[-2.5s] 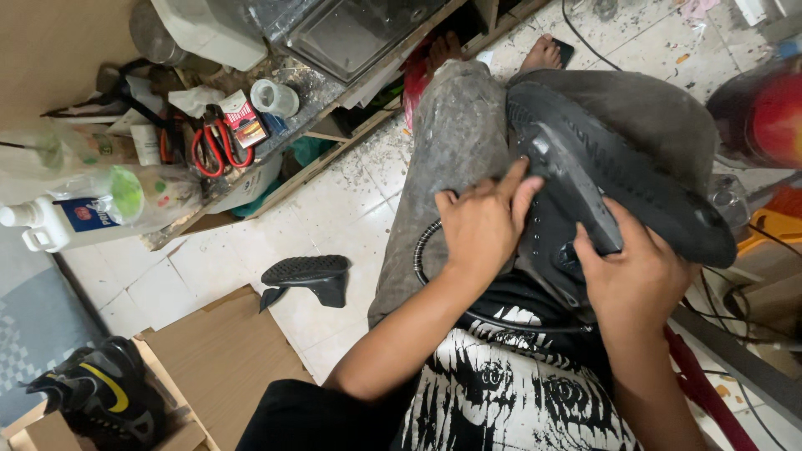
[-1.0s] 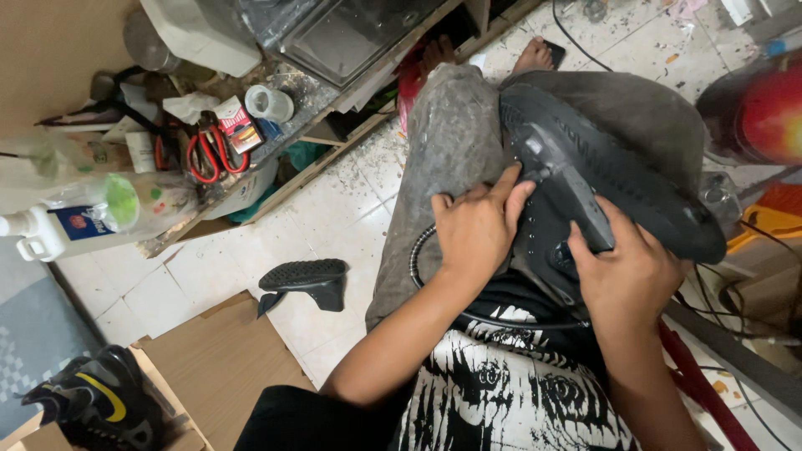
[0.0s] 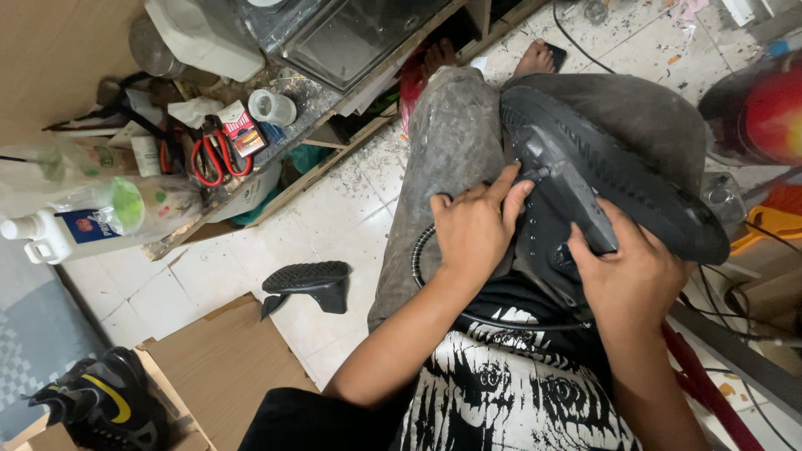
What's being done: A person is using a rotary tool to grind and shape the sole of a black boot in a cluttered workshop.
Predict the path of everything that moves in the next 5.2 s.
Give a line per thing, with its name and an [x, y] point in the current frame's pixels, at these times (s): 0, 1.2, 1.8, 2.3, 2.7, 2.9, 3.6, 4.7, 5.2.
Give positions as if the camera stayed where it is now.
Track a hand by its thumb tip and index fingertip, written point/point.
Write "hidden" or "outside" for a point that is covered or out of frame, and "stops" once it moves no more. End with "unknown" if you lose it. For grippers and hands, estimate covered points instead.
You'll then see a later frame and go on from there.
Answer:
rotary tool with flexible shaft: [521, 179] [530, 179] [535, 186] [535, 185] [532, 183] [526, 177] [544, 204] [548, 213] [549, 212]
left hand: [529, 189]/[514, 167] [536, 191]/[523, 164] [540, 196]/[525, 168] [543, 196]/[526, 167] [540, 193]/[523, 167] [536, 187]/[517, 162] [546, 215]/[540, 185] [547, 222]/[544, 198] [548, 223]/[544, 201]

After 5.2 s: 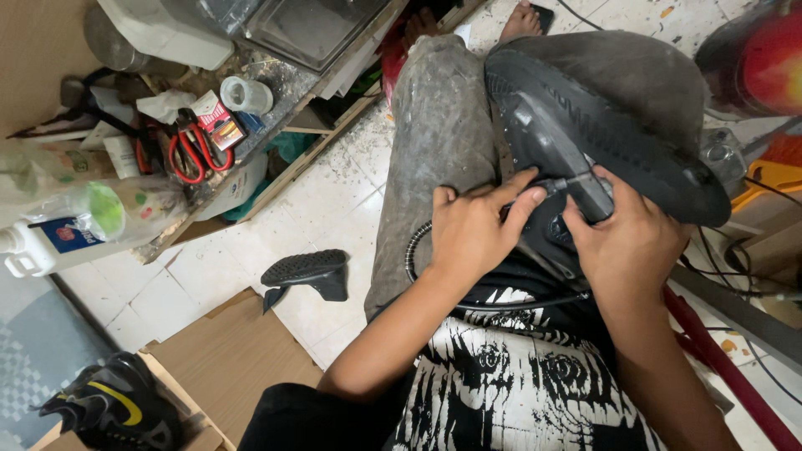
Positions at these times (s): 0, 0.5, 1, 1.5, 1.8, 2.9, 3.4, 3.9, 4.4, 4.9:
black boot: [589, 150] [589, 151] [593, 158] [627, 167] [639, 184] [681, 128] [712, 143] [682, 154] [648, 146] [645, 143]
rotary tool with flexible shaft: [540, 187] [540, 186] [502, 135] [428, 53] [482, 65] hidden hidden hidden hidden hidden
orange shoe brush: hidden hidden hidden hidden hidden hidden [713, 43] outside outside [558, 82]
left hand: [539, 199]/[534, 175] [539, 196]/[534, 173] [497, 152]/[492, 129] [476, 62]/[454, 80] [529, 91]/[488, 99] outside [614, 96]/[645, 23] [569, 56]/[542, 5] [532, 60]/[482, 15] [524, 137]/[493, 87]
right hand: [579, 195]/[597, 173] [580, 197]/[598, 174] [584, 191]/[600, 168] [655, 203]/[670, 167] [652, 218]/[661, 179] [689, 180]/[709, 151] [672, 177]/[697, 156] [639, 195]/[669, 163] [615, 196]/[641, 160] [610, 195]/[633, 162]

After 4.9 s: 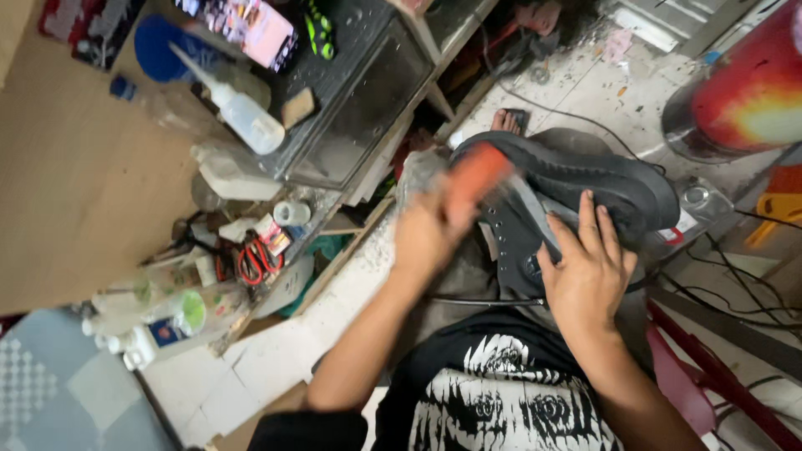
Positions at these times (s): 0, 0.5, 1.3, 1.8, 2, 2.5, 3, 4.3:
black boot: [558, 207] [555, 210] [543, 210] [551, 205] [549, 203] [571, 207] [579, 214] [482, 229]
orange shoe brush: [471, 180] [416, 130] outside outside outside stops
left hand: [469, 218]/[443, 189] [430, 162]/[395, 138] [403, 45]/outside outside [484, 127]/[496, 97] [537, 164]/[542, 144] [513, 201]/[512, 161] [435, 232]/[400, 190]
right hand: [548, 248]/[552, 222] [550, 247]/[556, 223] [556, 251]/[558, 228] [556, 244]/[561, 221] [552, 242]/[559, 217] [583, 236]/[586, 199] [589, 232]/[642, 191] [512, 254]/[543, 193]

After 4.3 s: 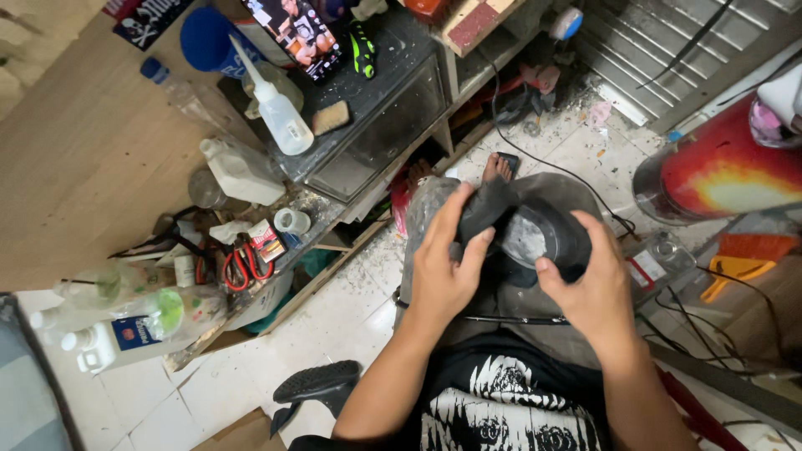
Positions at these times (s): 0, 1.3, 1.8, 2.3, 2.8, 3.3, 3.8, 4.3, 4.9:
black boot: [524, 236] [612, 205] [510, 225] [509, 250] [523, 238] stops
rotary tool with flexible shaft: hidden [402, 286] [357, 221] [408, 258] [449, 260] [450, 251] [451, 250] stops
left hand: [488, 230]/[464, 186] [406, 275]/[406, 275] [359, 248]/[356, 227] [408, 265]/[407, 247] [450, 267]/[451, 254] [458, 257]/[447, 240] stops
right hand: [539, 266]/[574, 212] [590, 210]/[634, 164] [492, 222]/[503, 163] [496, 209]/[482, 215] [508, 192]/[495, 200] [511, 191]/[498, 199] [510, 194]/[497, 202] [507, 195]/[494, 203] [502, 195]/[489, 203]

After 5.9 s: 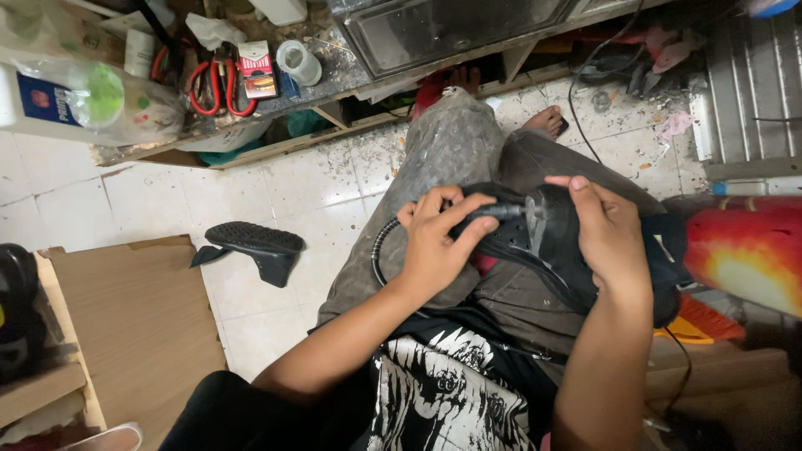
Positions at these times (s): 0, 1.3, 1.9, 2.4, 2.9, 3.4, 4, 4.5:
black boot: [568, 248] [567, 250] [569, 250] [568, 250] [565, 252] [566, 251] [578, 239] [531, 238]
rotary tool with flexible shaft: [491, 212] [488, 218] [489, 215] [490, 212] [488, 206] [487, 203] [451, 204] [429, 236]
left hand: [493, 226]/[491, 202] [494, 228]/[491, 202] [494, 224]/[492, 201] [496, 219]/[493, 195] [495, 217]/[490, 193] [493, 217]/[486, 194] [455, 215]/[451, 193] [436, 250]/[431, 221]
right hand: [574, 181]/[552, 180] [575, 177]/[552, 179] [575, 173]/[551, 175] [575, 178]/[553, 180] [573, 180]/[551, 180] [579, 187]/[556, 182] [613, 201]/[592, 186] [534, 258]/[527, 228]

